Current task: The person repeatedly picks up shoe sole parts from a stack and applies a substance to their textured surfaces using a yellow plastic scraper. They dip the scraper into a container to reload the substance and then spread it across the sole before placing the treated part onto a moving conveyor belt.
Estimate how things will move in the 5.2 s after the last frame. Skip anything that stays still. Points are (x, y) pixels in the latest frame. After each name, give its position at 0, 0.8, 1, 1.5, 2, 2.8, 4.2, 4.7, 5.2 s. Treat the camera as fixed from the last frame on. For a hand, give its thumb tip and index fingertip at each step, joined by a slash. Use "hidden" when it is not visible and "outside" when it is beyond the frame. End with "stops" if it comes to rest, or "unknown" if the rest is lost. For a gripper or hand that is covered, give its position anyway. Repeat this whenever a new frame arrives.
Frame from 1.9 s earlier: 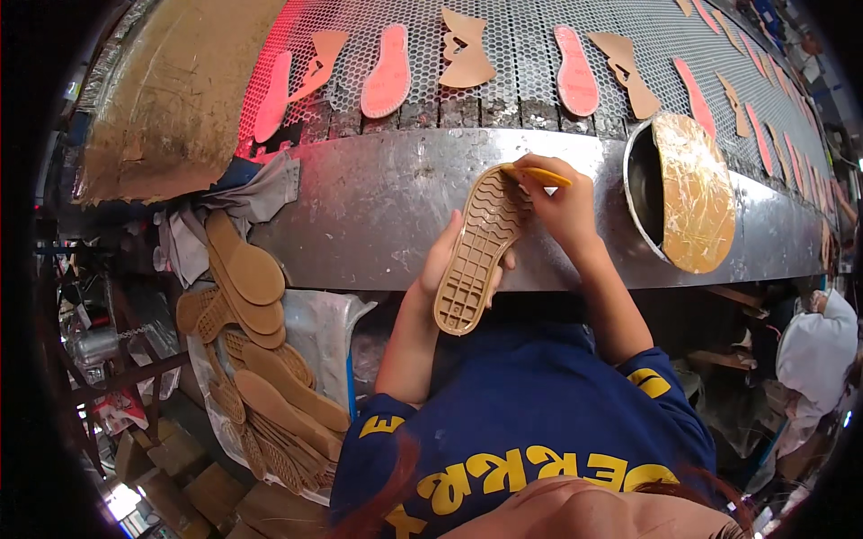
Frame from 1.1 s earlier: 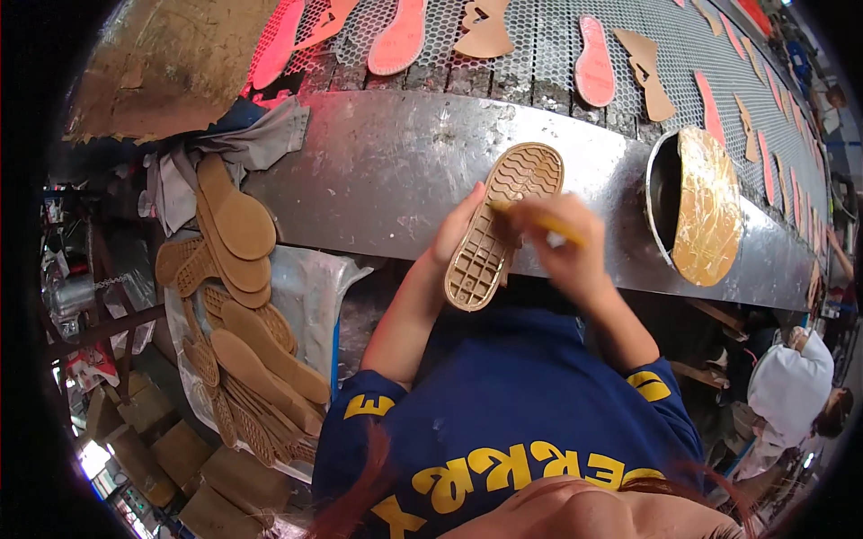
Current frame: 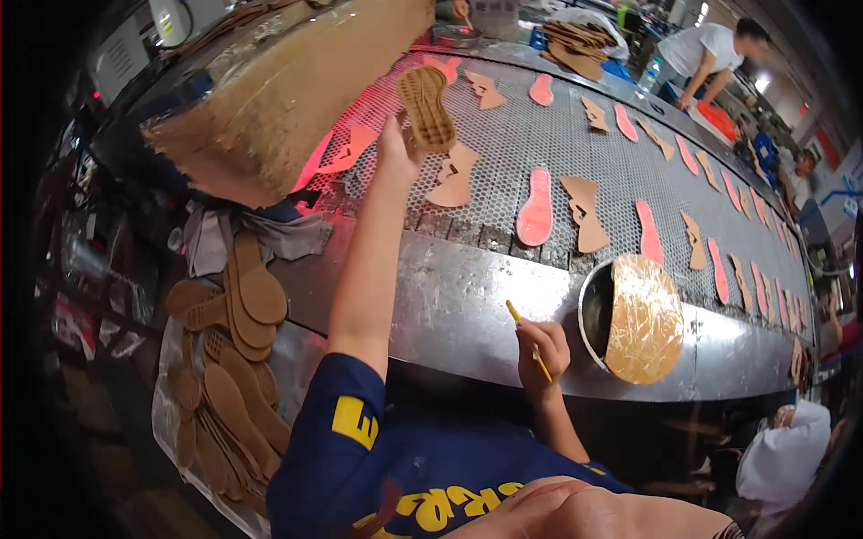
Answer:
yellow plastic scraper: (529, 341) (538, 339) (524, 339) (533, 334) (549, 349) (622, 339) (570, 319) (547, 325) (554, 325)
tan rubber shoe sole: (425, 108) (436, 121) stops
tan rubber shoe sole: (256, 279) (256, 257) (280, 256) (322, 245) (331, 269) (394, 252) (512, 326) stops
left hand: (395, 109)/(423, 105) (294, 273)/(266, 266) (308, 255)/(300, 248) (345, 284)/(331, 264) (309, 261)/(277, 247) (414, 296)/(418, 268) (475, 331)/(507, 337) (474, 334)/(507, 335) (464, 323)/(507, 333)
right hand: (522, 328)/(524, 326) (526, 336)/(533, 328) (514, 336)/(520, 327) (521, 329)/(527, 320) (540, 340)/(549, 336) (615, 333)/(621, 330) (546, 313)/(578, 319) (524, 320)/(553, 323) (533, 320)/(561, 323)

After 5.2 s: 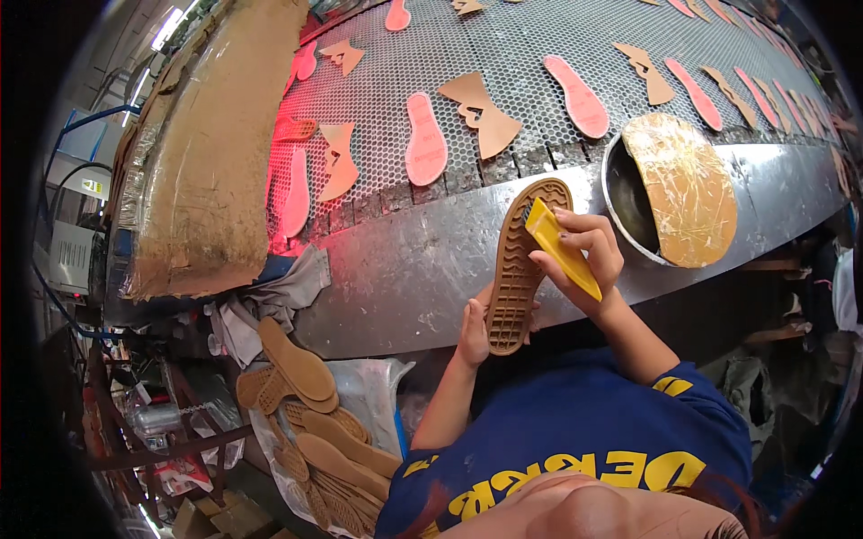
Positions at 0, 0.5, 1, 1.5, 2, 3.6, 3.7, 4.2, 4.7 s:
yellow plastic scraper: (561, 248) (533, 286) (518, 333) (524, 345) (625, 244) (558, 267) (552, 275) (560, 254) (548, 310)
tan rubber shoe sole: (520, 265) (517, 264) (501, 266) (504, 266) (506, 263) (518, 262) (518, 262) (527, 275) (513, 263)
left hand: (465, 298)/(520, 275) (456, 297)/(513, 272) (439, 299)/(498, 264) (421, 300)/(500, 262) (430, 288)/(497, 258) (477, 278)/(522, 263) (478, 277)/(522, 262) (487, 284)/(536, 272) (453, 273)/(515, 249)
right hand: (534, 254)/(567, 243) (512, 292)/(536, 281) (500, 337)/(523, 326) (512, 356)/(522, 340) (613, 241)/(621, 231) (569, 282)/(584, 261) (552, 291)/(569, 272) (560, 270)/(577, 249) (543, 335)/(560, 309)

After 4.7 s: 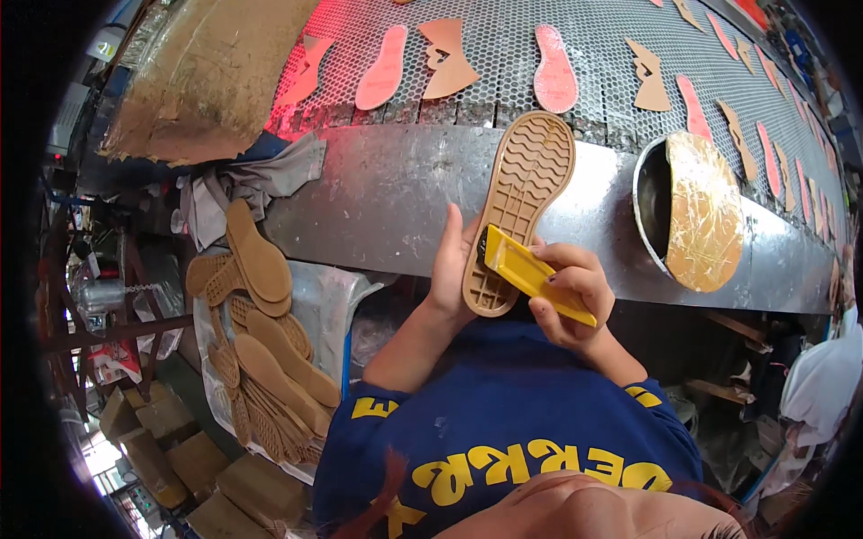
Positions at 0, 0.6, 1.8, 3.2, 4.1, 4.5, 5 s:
yellow plastic scraper: (537, 275) (529, 303) (684, 210) (576, 268) (546, 322) (558, 330) (590, 335)
tan rubber shoe sole: (514, 213) (516, 220) (505, 213) (515, 268) (535, 256) (559, 262) (564, 270)
left hand: (447, 202)/(520, 199) (447, 197)/(526, 200) (496, 237)/(512, 203) (531, 286)/(512, 225) (569, 264)/(546, 212) (599, 276)/(578, 222) (584, 259)/(581, 235)
right hand: (522, 299)/(550, 278) (528, 329)/(545, 308) (685, 219)/(692, 215) (570, 322)/(574, 274) (534, 385)/(554, 337) (557, 394)/(567, 345) (609, 364)/(606, 348)

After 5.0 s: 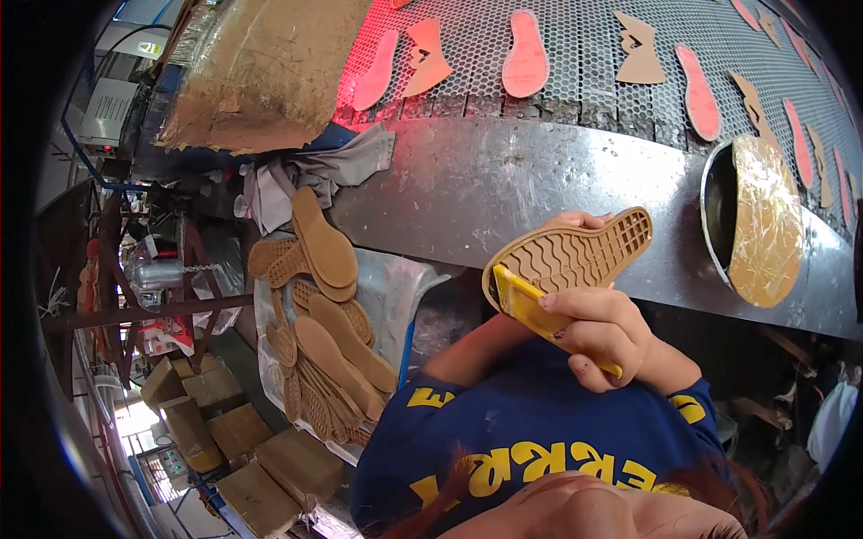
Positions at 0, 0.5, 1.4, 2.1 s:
yellow plastic scraper: (550, 317) (664, 251) (613, 285) (609, 304)
tan rubber shoe sole: (569, 257) (555, 235) (579, 242) (580, 240)
left hand: (587, 246)/(593, 223) (556, 252)/(578, 198) (533, 177)/(611, 183) (545, 174)/(619, 186)
right hand: (571, 354)/(566, 335) (654, 267)/(672, 257) (625, 285)/(621, 276) (621, 309)/(613, 303)

